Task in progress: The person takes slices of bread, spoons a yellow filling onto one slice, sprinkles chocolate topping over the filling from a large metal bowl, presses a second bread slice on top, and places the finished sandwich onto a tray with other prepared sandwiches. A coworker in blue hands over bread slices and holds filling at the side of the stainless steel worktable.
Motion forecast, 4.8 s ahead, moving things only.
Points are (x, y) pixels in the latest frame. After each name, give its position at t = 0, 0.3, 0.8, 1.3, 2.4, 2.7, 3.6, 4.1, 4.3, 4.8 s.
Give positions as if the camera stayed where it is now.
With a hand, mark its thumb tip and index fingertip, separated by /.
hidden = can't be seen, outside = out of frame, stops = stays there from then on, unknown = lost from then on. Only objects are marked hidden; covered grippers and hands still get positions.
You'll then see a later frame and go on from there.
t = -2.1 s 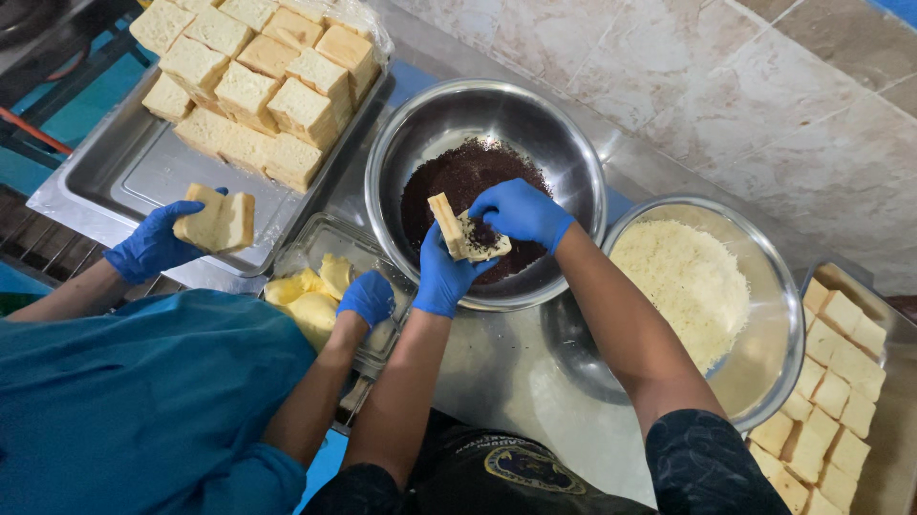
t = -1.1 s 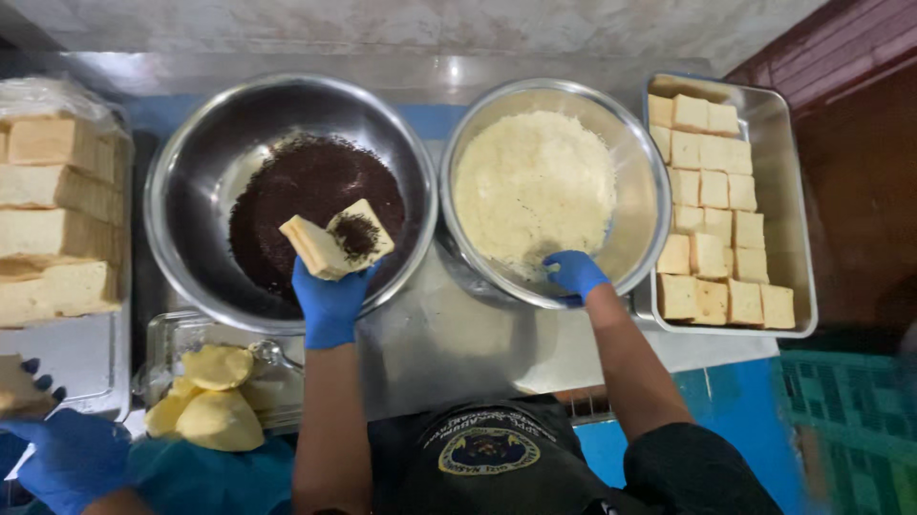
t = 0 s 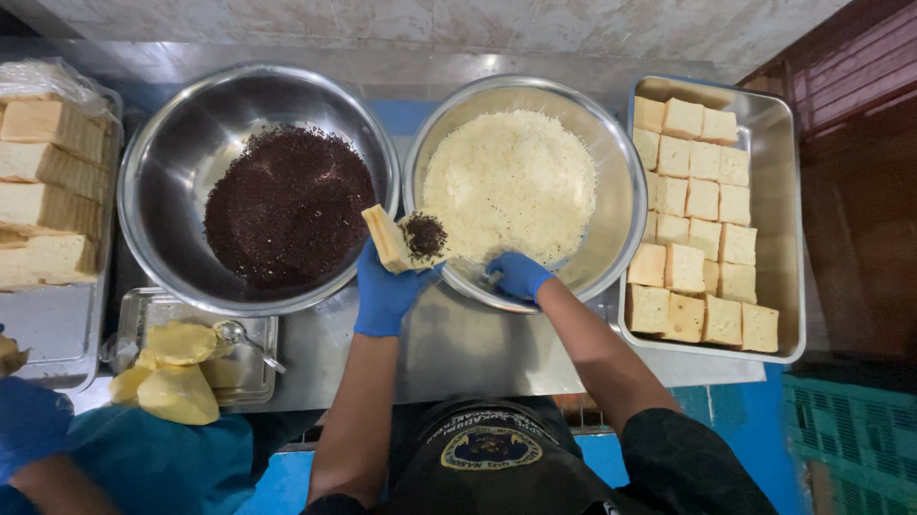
split white bread sandwich: (405, 239) (442, 236) (493, 230) (488, 232) (473, 221) (465, 222) (486, 232) (501, 237) (504, 237) (513, 240)
left hand: (438, 260)/(407, 222) (459, 253)/(438, 214) (461, 218)/(489, 207) (462, 216)/(493, 206) (482, 243)/(456, 203) (475, 240)/(454, 204) (482, 232)/(474, 208) (497, 248)/(480, 212) (505, 258)/(484, 212) (509, 259)/(492, 213)
right hand: (495, 280)/(480, 271) (498, 282)/(491, 277) (512, 218)/(503, 207) (509, 234)/(498, 223) (488, 268)/(469, 262) (506, 279)/(497, 278) (505, 219)/(495, 213) (524, 227)/(511, 219) (544, 222)/(535, 211) (547, 237)/(544, 217)

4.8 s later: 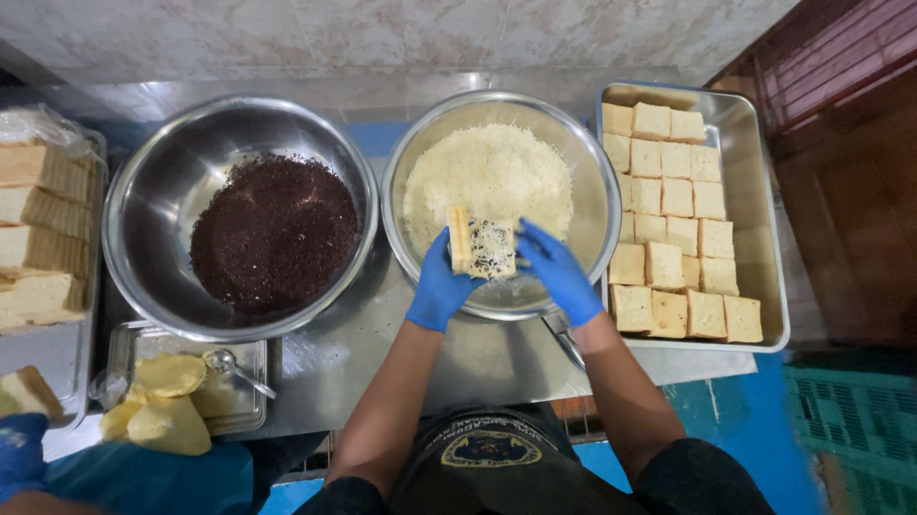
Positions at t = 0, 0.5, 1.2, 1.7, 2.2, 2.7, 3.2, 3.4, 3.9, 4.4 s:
split white bread sandwich: (481, 246) (490, 257) (721, 266) (696, 271) (613, 256) stops
split white bread sandwich: (26, 395) (26, 395) (26, 395) (26, 395) (204, 353) (264, 308) (242, 304) (268, 302) (271, 305) (176, 316)
left hand: (488, 267)/(468, 223) (483, 254)/(473, 222) (267, 282)/(293, 262) (112, 417)/(120, 362) (154, 408)/(162, 367) (196, 416)/(189, 396) (262, 294)/(287, 269) (278, 301)/(290, 272) (267, 295)/(295, 270) (174, 324)/(195, 291)
right hand: (524, 243)/(521, 224) (511, 257)/(508, 242) (711, 268)/(708, 260) (687, 270)/(691, 271) (471, 230)/(466, 219) (294, 287)/(289, 281) (279, 272)/(248, 263) (288, 274)/(265, 270) (274, 275)/(271, 265) (302, 297)/(278, 286)

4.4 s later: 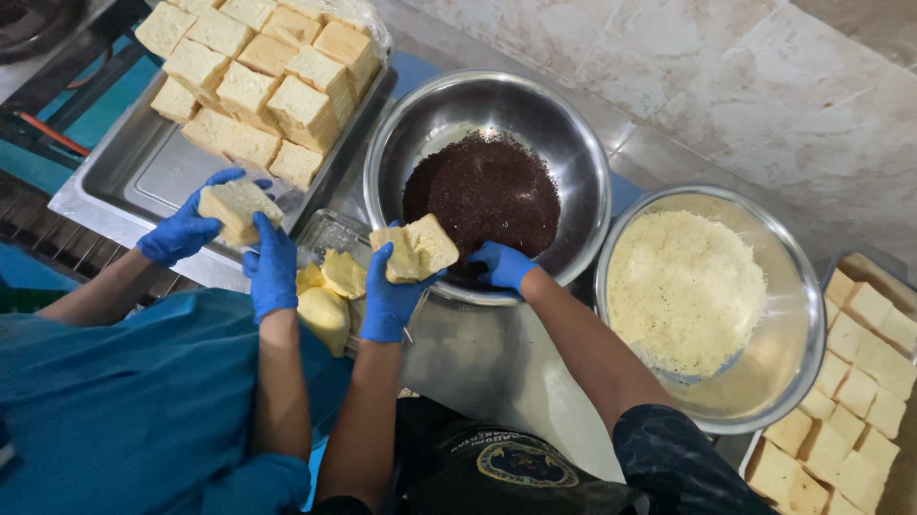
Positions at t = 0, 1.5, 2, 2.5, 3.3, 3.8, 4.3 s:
split white bread sandwich: (414, 249) (473, 241) (469, 235) (445, 227) (461, 230) (474, 234) (451, 225)
left hand: (385, 247)/(403, 225) (452, 214)/(473, 212) (446, 216)/(449, 206) (423, 210)/(426, 196) (441, 210)/(446, 203) (454, 216)/(451, 203) (430, 208)/(442, 198)
right hand: (474, 278)/(458, 257) (484, 237)/(473, 230) (484, 220)/(468, 208) (469, 283)/(460, 271) (485, 231)/(474, 221) (483, 215)/(473, 210) (503, 228)/(492, 211)

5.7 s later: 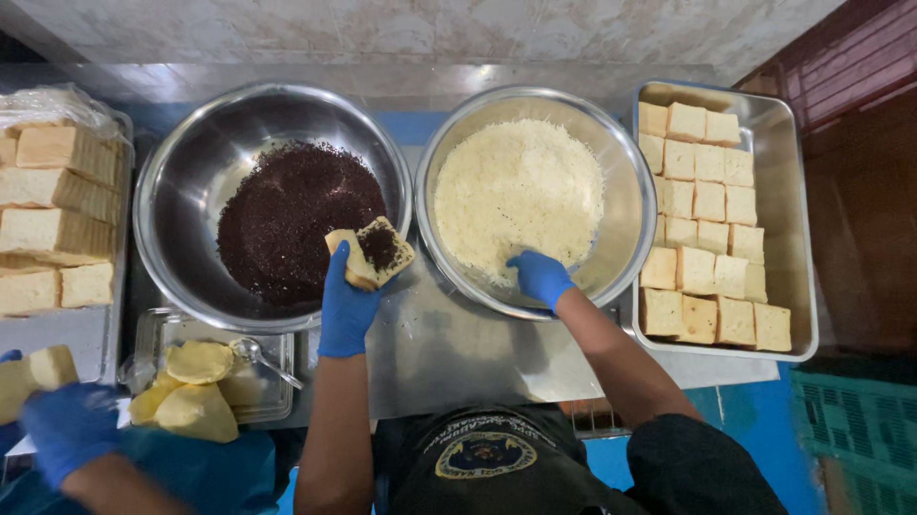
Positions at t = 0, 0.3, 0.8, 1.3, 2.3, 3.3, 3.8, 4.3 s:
split white bread sandwich: (371, 253) (394, 256) (454, 255) (495, 246) (500, 249) (508, 247) (504, 249) (590, 249)
left hand: (343, 247)/(359, 232) (364, 247)/(378, 232) (433, 245)/(433, 224) (473, 228)/(466, 208) (483, 222)/(480, 209) (487, 224)/(490, 209) (475, 227)/(481, 211) (543, 236)/(526, 208)
right hand: (516, 274)/(496, 259) (519, 279)/(500, 268) (511, 288)/(494, 271) (526, 267)/(516, 256) (513, 247)/(505, 236) (526, 224)/(518, 216) (552, 230)/(544, 213) (569, 252)/(558, 244)

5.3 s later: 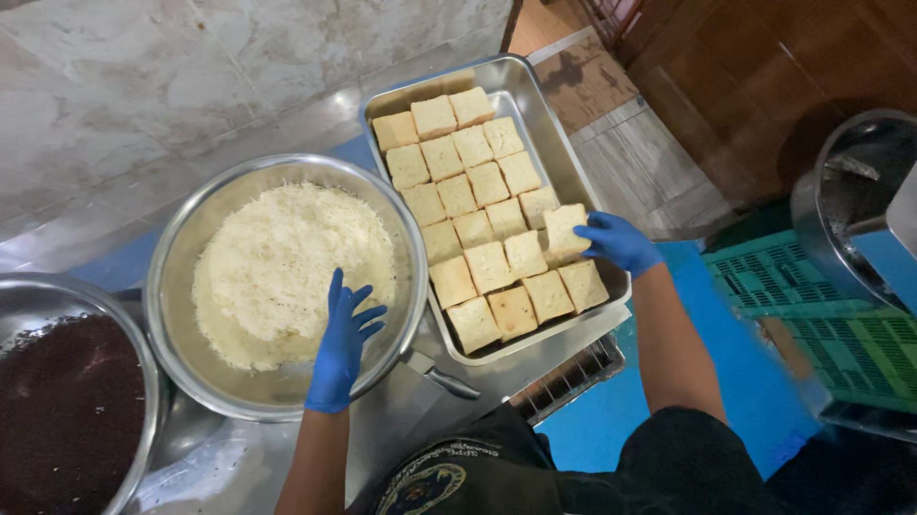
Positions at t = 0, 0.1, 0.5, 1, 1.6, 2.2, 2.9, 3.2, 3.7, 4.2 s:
split white bread sandwich: (567, 230) (563, 233) (559, 244) (481, 289) (288, 400) stops
left hand: (346, 296)/(338, 272) (346, 296)/(339, 272) (334, 302)/(327, 278) (147, 429)/(160, 390) outside outside/(18, 493) (68, 494)/(6, 502) (62, 481)/(19, 472) (12, 465)/(34, 424) (2, 474)/(35, 427)
right hand: (573, 227)/(572, 222) (571, 230)/(568, 224) (562, 241)/(556, 240) (504, 215)/(506, 193) outside (57, 436)/(46, 421) (131, 465)/(136, 459) (52, 434)/(55, 432) (45, 442)/(41, 441) (21, 452)/(8, 455)

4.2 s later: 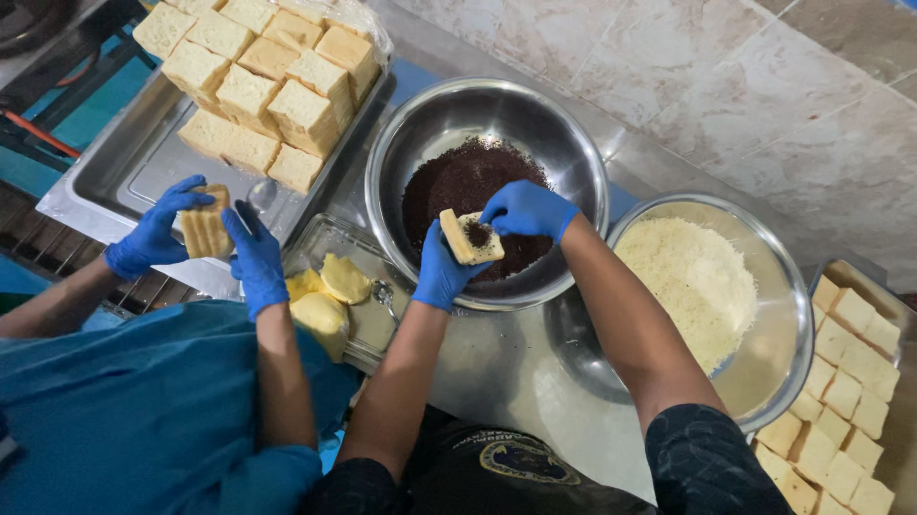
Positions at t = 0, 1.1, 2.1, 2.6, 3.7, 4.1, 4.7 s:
split white bread sandwich: (471, 237) (461, 238) (467, 235) (447, 225) (525, 263) (524, 266) (617, 299)
left hand: (441, 216)/(475, 211) (430, 217)/(463, 212) (435, 210)/(468, 209) (436, 219)/(447, 206) (513, 262)/(505, 239) (490, 247)/(509, 239) (583, 264)/(609, 267)
right hand: (494, 228)/(479, 220) (487, 231)/(480, 223) (497, 224)/(483, 219) (597, 284)/(599, 269) (623, 344)/(606, 317) (609, 335)/(596, 321) (677, 319)/(672, 303)

